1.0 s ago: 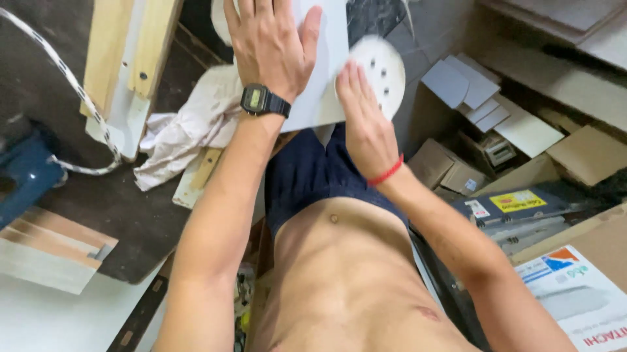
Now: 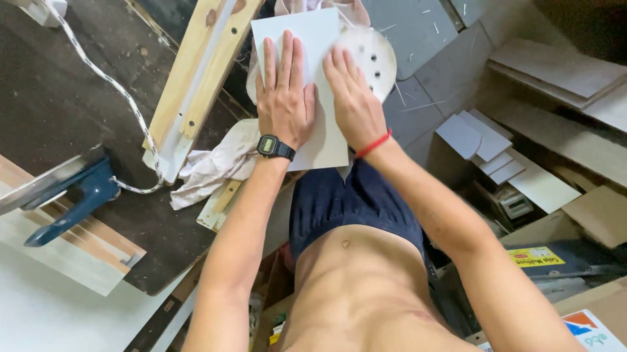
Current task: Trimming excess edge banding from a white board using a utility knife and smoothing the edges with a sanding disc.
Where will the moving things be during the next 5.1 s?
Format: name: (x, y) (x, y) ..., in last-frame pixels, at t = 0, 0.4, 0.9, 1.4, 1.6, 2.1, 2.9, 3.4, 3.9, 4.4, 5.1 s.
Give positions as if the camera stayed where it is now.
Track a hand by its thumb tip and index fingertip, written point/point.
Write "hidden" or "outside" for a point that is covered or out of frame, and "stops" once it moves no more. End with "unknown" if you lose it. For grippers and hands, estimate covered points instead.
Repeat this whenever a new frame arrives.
round sanding disc with holes: (362, 65) (364, 26) (370, 21) (361, 49) (359, 50) (358, 32) (359, 26) (358, 32) (356, 31) (353, 36) (357, 74)
right hand: (347, 87)/(328, 59) (353, 58)/(328, 32) (352, 62)/(331, 39) (344, 72)/(325, 44) (342, 69)/(327, 38) (350, 59)/(333, 17) (349, 51)/(336, 6) (347, 54)/(336, 12) (346, 57)/(336, 16) (342, 60)/(332, 20) (338, 76)/(331, 42)

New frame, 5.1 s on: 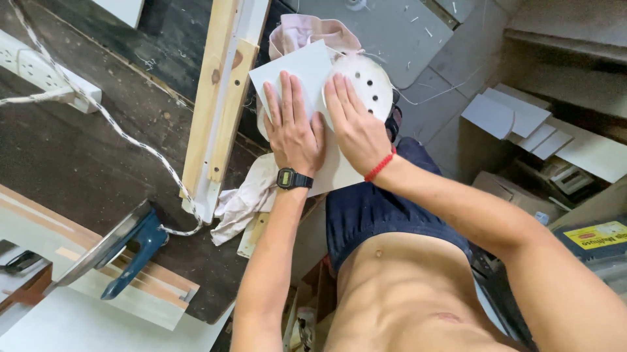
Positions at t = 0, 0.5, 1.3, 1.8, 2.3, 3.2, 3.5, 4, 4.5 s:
white rectangular board: (309, 119) (310, 116) (308, 115) (310, 118) (312, 126) (315, 121) (315, 122) (315, 111) (318, 109)
round sanding disc with holes: (359, 92) (359, 80) (395, 183) (433, 192) (416, 183) (361, 185) (357, 170) (352, 149) (355, 139)
left hand: (317, 107)/(293, 77) (317, 108)/(292, 77) (327, 88)/(284, 61) (360, 154)/(357, 109) (337, 159)/(341, 146) (322, 85)/(283, 60) (325, 85)/(280, 62) (317, 83)/(273, 58) (320, 83)/(274, 54)
right hand: (341, 97)/(327, 69) (346, 98)/(332, 69) (394, 200)/(370, 184) (427, 207)/(425, 185) (424, 192)/(417, 183) (354, 172)/(365, 155) (353, 148)/(368, 143) (351, 131)/(359, 121) (354, 110)/(365, 106)

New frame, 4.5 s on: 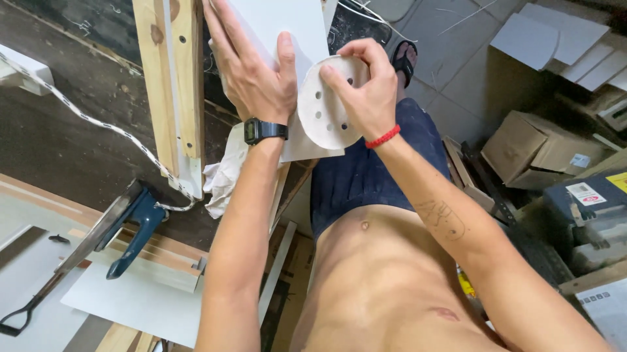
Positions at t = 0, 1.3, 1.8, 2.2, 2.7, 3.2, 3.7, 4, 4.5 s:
round sanding disc with holes: (333, 103) (315, 24) (320, 79) (300, 23) (309, 64) (349, 124) (316, 94) (311, 89) (331, 158)
left hand: (281, 34)/(213, 0) (290, 23)/outside (280, 25)/outside (279, 24)/outside (284, 30)/outside (277, 25)/outside (283, 27)/outside stops
right hand: (329, 66)/(343, 57) outside (327, 33)/(333, 33) outside (322, 9)/(332, 24) (346, 79)/(353, 90) (324, 53)/(338, 67) (323, 49)/(336, 67) (335, 113)/(348, 127)

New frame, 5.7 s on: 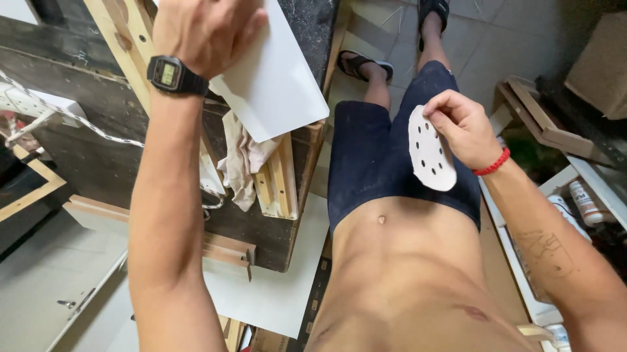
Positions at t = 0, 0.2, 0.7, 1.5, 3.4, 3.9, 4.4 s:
white rectangular board: (257, 49) (247, 49) (246, 64) (230, 50) hidden hidden (247, 62)
round sanding disc with holes: (431, 149) (444, 140) (394, 145) (353, 81) (316, 120) (329, 99) (419, 111)
left hand: (262, 10)/outside (306, 73)/(302, 41) (321, 145)/(339, 106) (282, 43)/outside unknown
right hand: (430, 112)/(427, 114) (447, 127)/(427, 111) (432, 185)/(403, 121) (362, 103)/(350, 56) (354, 99)/(354, 99) (354, 95)/(336, 76) (460, 118)/(419, 74)

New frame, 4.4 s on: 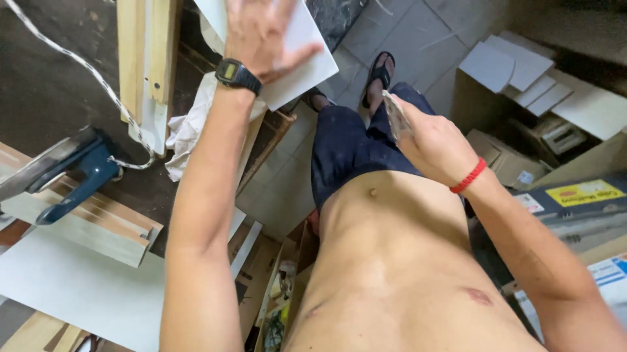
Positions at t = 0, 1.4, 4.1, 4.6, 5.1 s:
white rectangular board: (266, 29) outside hidden hidden hidden
left hand: (324, 43)/outside (224, 42)/(225, 33) unknown
right hand: (411, 137)/(394, 98) (322, 38)/(314, 41) unknown

